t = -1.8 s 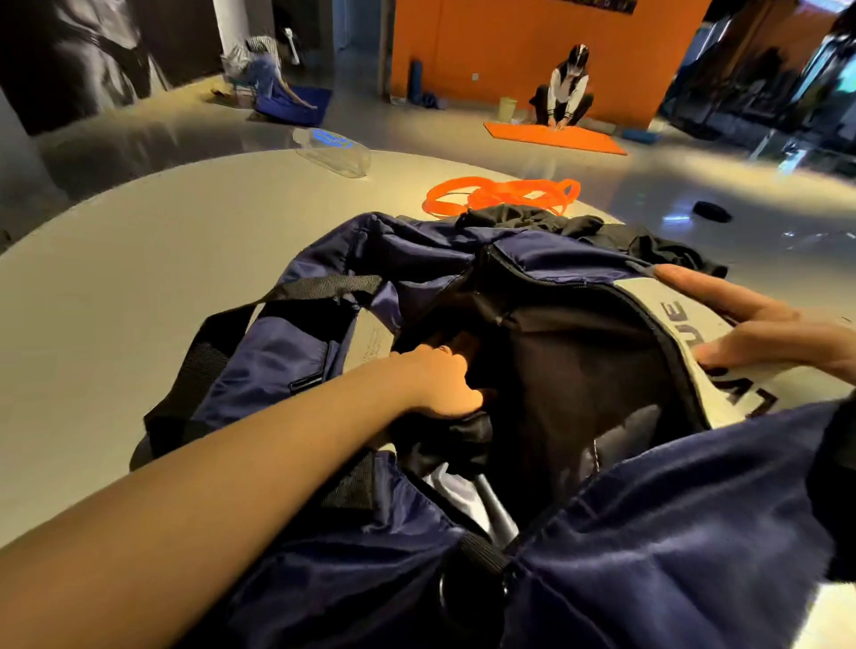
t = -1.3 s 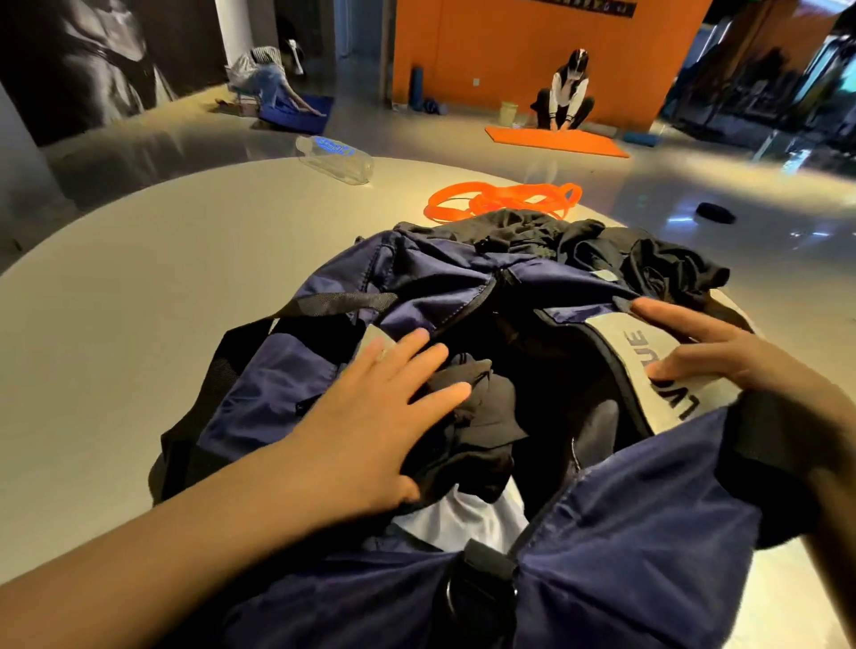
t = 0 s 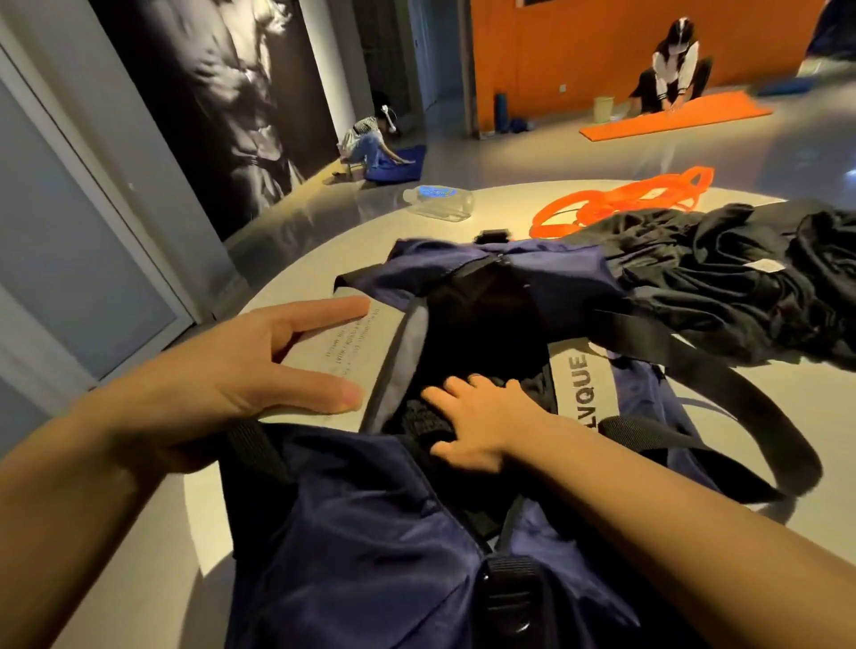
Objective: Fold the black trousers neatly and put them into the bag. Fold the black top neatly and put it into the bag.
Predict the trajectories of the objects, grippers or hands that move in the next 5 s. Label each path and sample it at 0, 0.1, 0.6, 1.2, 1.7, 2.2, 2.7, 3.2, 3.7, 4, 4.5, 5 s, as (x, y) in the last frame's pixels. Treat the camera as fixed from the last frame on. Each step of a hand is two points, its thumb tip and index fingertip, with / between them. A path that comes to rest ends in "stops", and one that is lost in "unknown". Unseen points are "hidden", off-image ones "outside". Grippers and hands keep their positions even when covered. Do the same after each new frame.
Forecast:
navy duffel bag: (461, 435) (455, 435) (477, 446) (519, 450) (502, 468) (412, 400) (384, 358) (360, 336) (361, 319) stops
black trousers: (649, 248) (649, 248) (649, 248) (649, 248) (649, 248) (649, 248) (649, 248) (649, 248) (649, 248) (649, 248) (666, 146) (674, 206)
black top: (769, 284) (769, 284) (769, 284) (769, 284) (769, 284) (769, 284) (769, 284) (769, 284) (769, 284) (769, 284) (769, 284) outside
folded dark shorts: (461, 415) (448, 422) (475, 397) (478, 439) (478, 439) (478, 439) (478, 439) (478, 439) (478, 439) hidden hidden hidden
left hand: (369, 417)/(390, 304) (358, 395)/(368, 306) (417, 423)/(421, 327) (422, 433)/(415, 321) (458, 528)/(438, 402) (372, 353)/(362, 291) (355, 384)/(356, 348) (330, 328)/(338, 312) (539, 308)/(541, 299) (607, 312)/(599, 304) (617, 304)/(605, 285) (703, 334)/(697, 328)
right hand: (429, 443)/(427, 396) (430, 466)/(404, 393) (467, 474)/(450, 391) (649, 424)/(626, 306) (536, 507)/(576, 403) (425, 376)/(454, 324) (390, 377)/(397, 333) (380, 323)/(388, 310) (529, 354)/(536, 335) (691, 302)/(718, 292) (706, 311)/(735, 280) (722, 309)/(743, 267)

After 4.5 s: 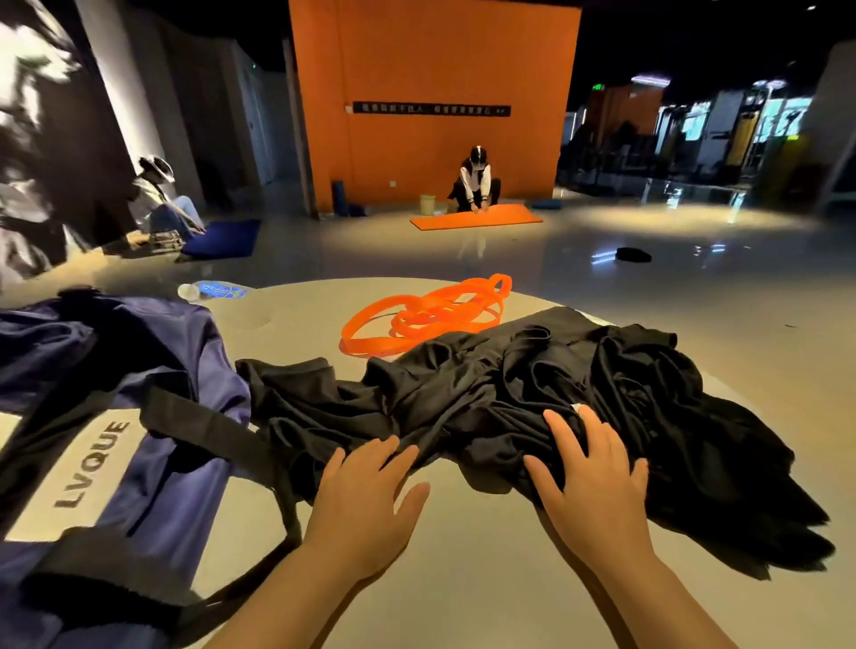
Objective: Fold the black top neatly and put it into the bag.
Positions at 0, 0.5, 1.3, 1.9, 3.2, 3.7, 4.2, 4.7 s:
black trousers: (395, 399) (394, 529) (394, 615) outside outside outside hidden outside
black top: (649, 428) (657, 438) (662, 446) (643, 449) (503, 393) stops
left hand: (427, 478)/(418, 430) (532, 599)/(522, 555) (466, 605)/(445, 494) outside/(456, 573) outside/(488, 587) unknown
right hand: (527, 459)/(548, 415) (542, 460)/(553, 405) (550, 449)/(556, 402) (537, 451)/(547, 406) (541, 544)/(548, 492) outside/(606, 645) outside outside

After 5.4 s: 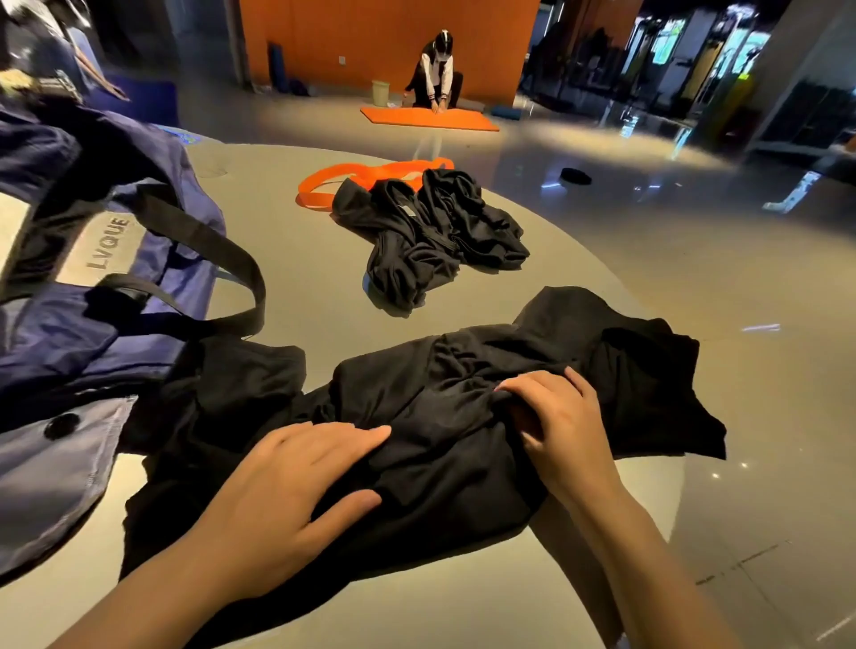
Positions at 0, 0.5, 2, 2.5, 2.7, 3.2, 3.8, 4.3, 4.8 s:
black trousers: (415, 442) (411, 466) (451, 405) (388, 142) (331, 160) (278, 390) (330, 379) (363, 369) (361, 371)
left hand: (376, 483)/(390, 427) (264, 438)/(313, 406) (289, 365)/(291, 370) outside outside (346, 466)/(376, 427) (425, 440)/(431, 384) (439, 439)/(450, 405) (439, 441)/(450, 427)
right hand: (505, 403)/(495, 390) (510, 372)/(505, 372) (608, 242)/(597, 240) outside outside (360, 484)/(351, 437) (549, 407)/(554, 373) (598, 390)/(607, 372) (596, 350)/(605, 365)

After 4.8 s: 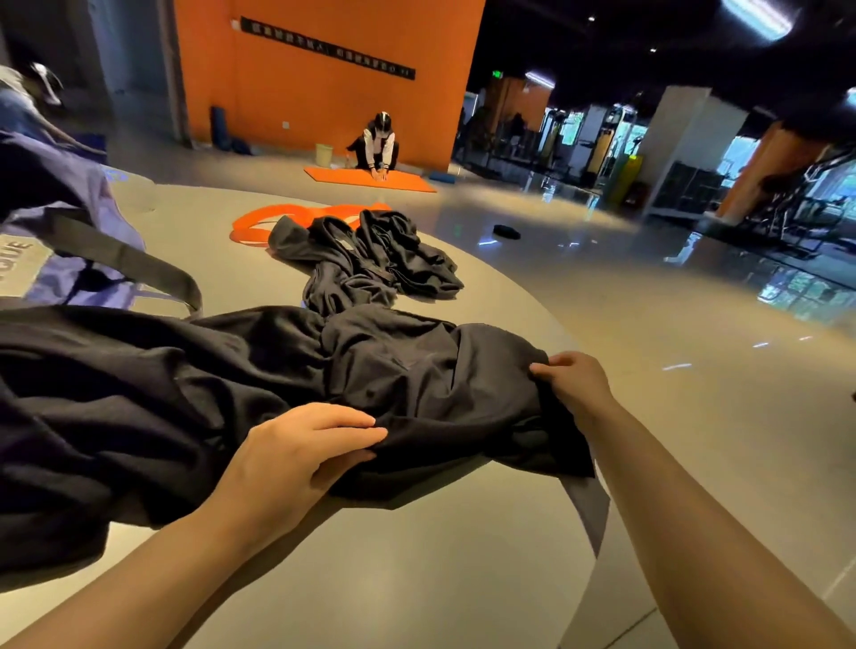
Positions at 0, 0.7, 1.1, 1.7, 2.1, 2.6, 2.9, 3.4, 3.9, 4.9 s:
black trousers: (294, 388) (220, 402) (236, 402) (239, 403) (248, 432) (269, 426) (254, 431) (260, 447) (257, 447) (244, 506)
left hand: (373, 442)/(388, 436) (355, 417)/(363, 404) (359, 423)/(368, 423) (350, 425)/(349, 436) (426, 394)/(423, 382) (383, 411)/(389, 422) (243, 447)/(257, 445) (266, 482)/(274, 450) (227, 452)/(249, 458) (146, 490)/(150, 485)
right hand: (526, 362)/(535, 375) (361, 470)/(349, 447) (444, 427)/(437, 393) (471, 482)/(461, 457) (480, 623)/(477, 574) (498, 454)/(502, 414) (499, 427)/(488, 427) (614, 462)/(599, 427) (504, 586)/(494, 602) (394, 376)/(395, 377)

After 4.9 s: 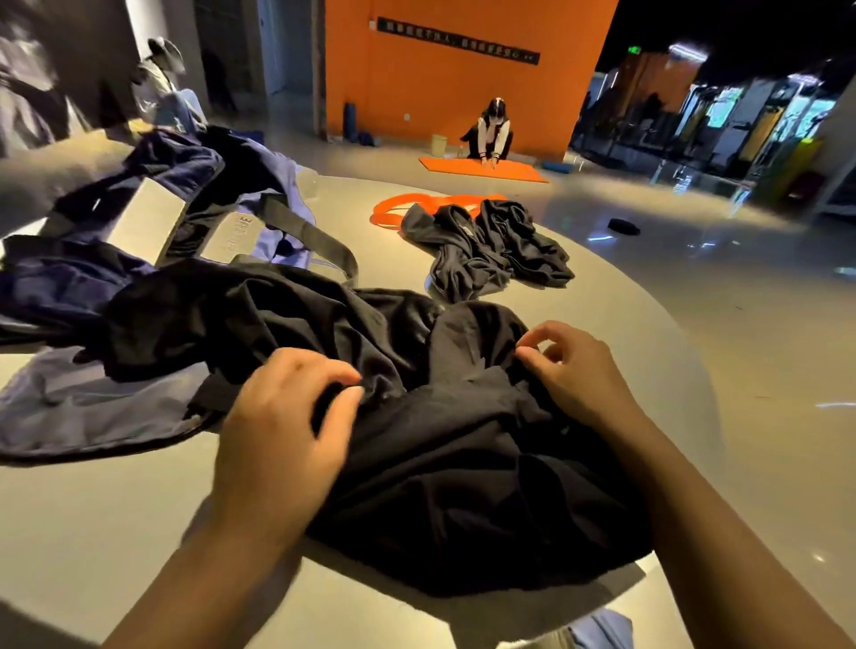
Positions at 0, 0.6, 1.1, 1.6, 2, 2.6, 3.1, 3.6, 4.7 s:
black trousers: (401, 415) (435, 426) (395, 437) (411, 451) (453, 426) (431, 472) (474, 381) (434, 452) (427, 478)
left hand: (356, 383)/(357, 381) (420, 360)/(445, 365) (254, 411)/(292, 402) (433, 411)/(412, 382) (332, 326)/(363, 289) (475, 395)/(476, 368) (427, 148)/(450, 156) (437, 325)/(475, 309) (480, 393)/(516, 379)
right hand: (514, 342)/(514, 343) (522, 361)/(507, 372) (513, 370)/(511, 353) (484, 411)/(477, 412) (622, 233)/(599, 246) (508, 424)/(501, 395) (572, 153)/(547, 171) (480, 305)/(478, 308) (549, 403)/(523, 372)

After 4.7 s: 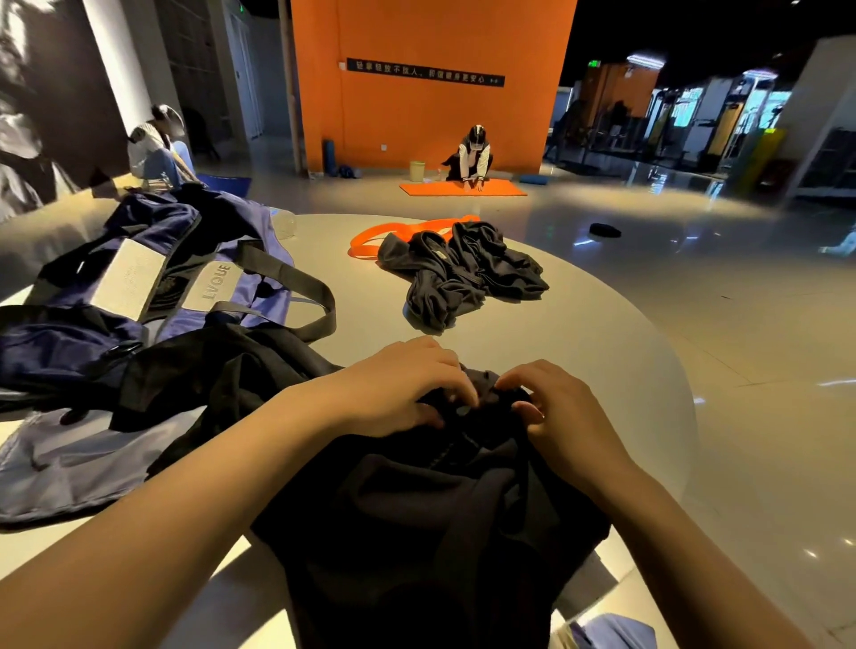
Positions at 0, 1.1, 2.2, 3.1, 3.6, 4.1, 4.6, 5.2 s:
black trousers: (408, 502) (401, 257) (528, 304) (617, 205) (568, 224) (414, 216) (462, 140) (528, 69)
left hand: (451, 414)/(484, 396) outside (476, 100)/(487, 87) (508, 143)/(497, 67) (444, 90)/(447, 66) outside outside outside
right hand: (521, 416)/(492, 388) (520, 102)/(512, 102) (581, 92)/(573, 88) outside outside (655, 65)/(657, 32) outside outside

